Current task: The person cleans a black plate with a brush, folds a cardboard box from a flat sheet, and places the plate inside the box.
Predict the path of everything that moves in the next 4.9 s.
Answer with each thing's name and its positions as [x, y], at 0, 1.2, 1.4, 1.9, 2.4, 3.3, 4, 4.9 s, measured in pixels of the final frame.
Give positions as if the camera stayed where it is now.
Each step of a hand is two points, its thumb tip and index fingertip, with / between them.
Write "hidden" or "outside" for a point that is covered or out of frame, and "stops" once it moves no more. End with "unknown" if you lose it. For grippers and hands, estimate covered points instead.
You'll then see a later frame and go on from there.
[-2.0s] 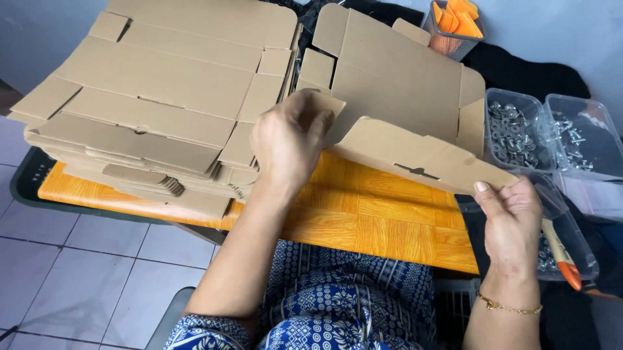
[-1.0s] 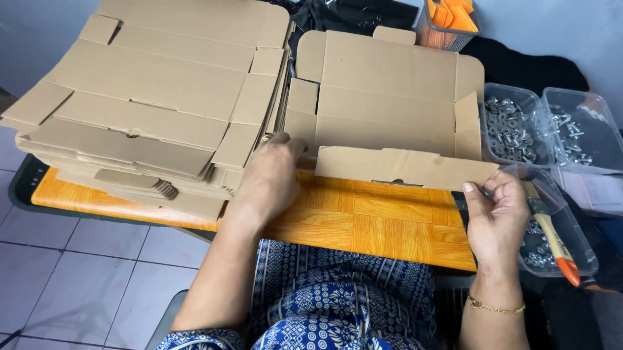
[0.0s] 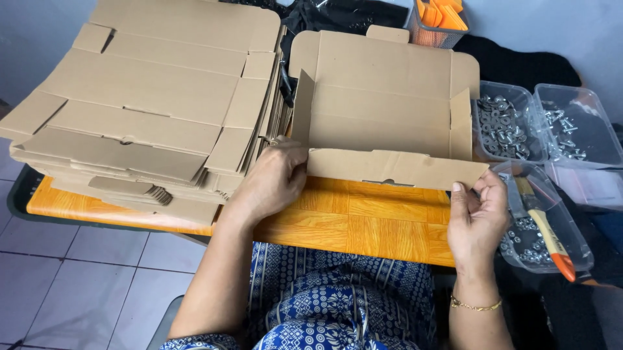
brown folding cardboard box: [383, 124] [384, 126] [385, 124] [385, 124] [385, 130] [380, 149] [380, 158] [381, 163]
left hand: [291, 172]/[289, 176] [331, 172]/[302, 156] [329, 172]/[302, 151] [321, 191]/[319, 154] [324, 177]/[316, 175] [337, 200]/[314, 197] [348, 233]/[330, 172] [305, 138]/[307, 129]
right hand: [458, 186]/[479, 171] [439, 195]/[476, 171] [441, 193]/[484, 167] [435, 202]/[441, 173] [418, 199]/[433, 188] [428, 223]/[447, 213] [415, 241]/[433, 209] [453, 167]/[479, 140]

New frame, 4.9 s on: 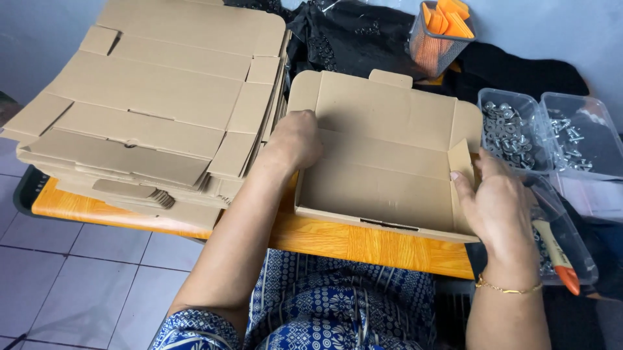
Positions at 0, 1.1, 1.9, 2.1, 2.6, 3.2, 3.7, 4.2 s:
brown folding cardboard box: [384, 169] [383, 163] [380, 161] [380, 161] [383, 164] [393, 181] [389, 178] [390, 183]
left hand: [307, 143]/[310, 134] [337, 137]/[314, 122] [328, 107]/[325, 101] [329, 104]/[329, 98] [335, 125]/[337, 117] [328, 136]/[323, 120] [329, 137]/[324, 122] [347, 155]/[351, 137]
right hand: [456, 175]/[484, 148] [444, 167]/[465, 135] [395, 208]/[391, 180] [394, 204]/[395, 176] [390, 207]/[393, 180] [464, 164]/[493, 133] [432, 184]/[430, 175] [425, 181]/[431, 189]

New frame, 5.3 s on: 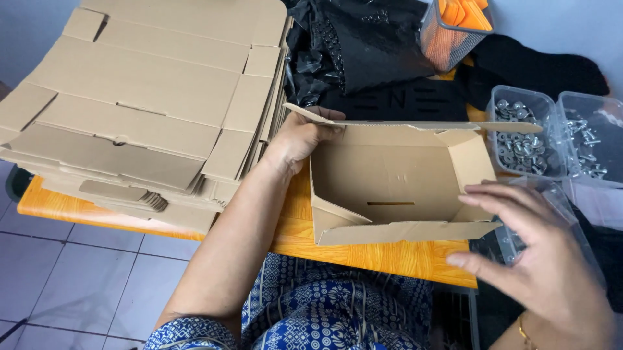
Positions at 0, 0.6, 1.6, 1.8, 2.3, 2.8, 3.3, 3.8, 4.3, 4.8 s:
brown folding cardboard box: [397, 177] [399, 175] [398, 169] [394, 157] [398, 150] [396, 145] stops
left hand: [341, 136]/[344, 117] [339, 131]/[333, 109] [338, 132]/[333, 112] [347, 130]/[319, 118] [337, 123]/[305, 117] [387, 217]/[376, 192] [394, 204]/[394, 200] [387, 194]/[387, 197] [379, 196]/[377, 201] [381, 195]/[381, 199]
right hand: [454, 262]/[462, 197] [452, 226]/[505, 183] [428, 226]/[448, 180] [426, 230]/[438, 190] [427, 213]/[434, 174] [426, 214]/[449, 219] [421, 211]/[429, 199] [420, 211]/[433, 206] [420, 212]/[435, 208] [416, 212]/[431, 202]

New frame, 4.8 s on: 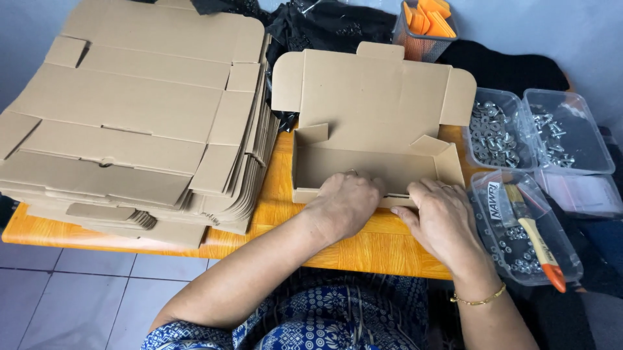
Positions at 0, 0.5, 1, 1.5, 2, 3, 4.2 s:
brown folding cardboard box: [375, 148] [376, 138] [370, 125] [373, 117] [362, 79] [368, 59] [370, 65]
black slotted plate: hidden hidden hidden hidden hidden [372, 134] [379, 144]
left hand: [363, 198]/[364, 202] [367, 194]/[373, 193] [358, 182]/[360, 190] [364, 190]/[363, 190] [345, 128]/[347, 133] [349, 106]/[357, 111] [349, 117]/[360, 119]
right hand: [399, 212]/[412, 202] [398, 206]/[421, 178] [441, 198]/[455, 190] [447, 197]/[465, 174] [423, 133]/[437, 116] [408, 156]/[407, 134] [405, 172]/[410, 149]

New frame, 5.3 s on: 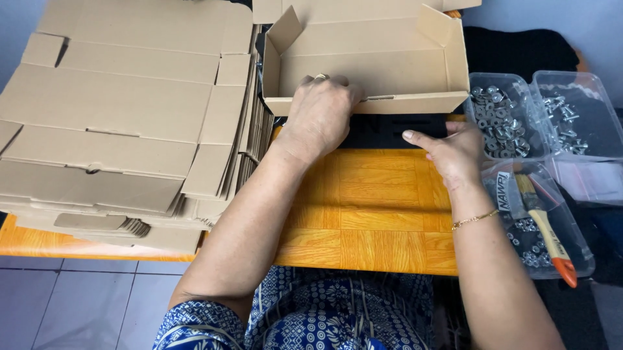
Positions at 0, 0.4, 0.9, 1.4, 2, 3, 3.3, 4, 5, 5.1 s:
black slotted plate: [372, 129] [371, 126] [367, 129] [367, 130] [365, 136] [354, 149] [356, 148] stops
right hand: [404, 136]/[434, 130] [399, 126]/[421, 122] [407, 114]/[421, 123] [412, 108]/[430, 109] [414, 111]/[427, 103] [428, 119]/[438, 117] [423, 115]/[431, 117] [429, 116]/[436, 118] stops

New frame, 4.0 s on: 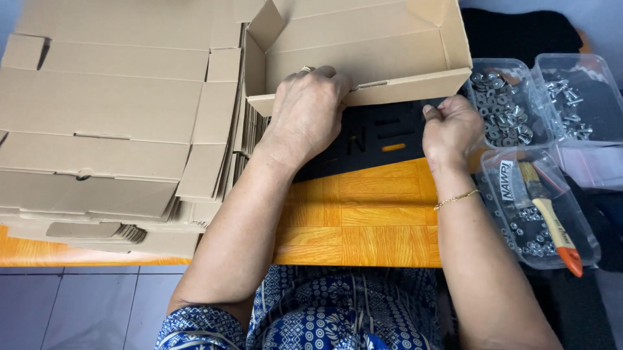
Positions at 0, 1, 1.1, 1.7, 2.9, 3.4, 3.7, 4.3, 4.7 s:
black slotted plate: [356, 142] [356, 143] [356, 141] [356, 154] [364, 156] [362, 151] [359, 150] stops
left hand: [337, 100]/[338, 109] [332, 112]/[341, 109] [333, 112]/[341, 108] [329, 97]/[347, 79] [394, 194]/[390, 120] [386, 184]/[391, 118] [383, 182]/[387, 120] [380, 183]/[384, 124] [376, 183]/[386, 121]
right hand: [428, 106]/[435, 108] [427, 107]/[430, 111] [430, 105]/[432, 108] [432, 122]/[445, 125] [446, 121]/[452, 118] [449, 114]/[451, 113] [445, 116]/[453, 118] [429, 128]/[446, 112] [442, 119]/[446, 125]

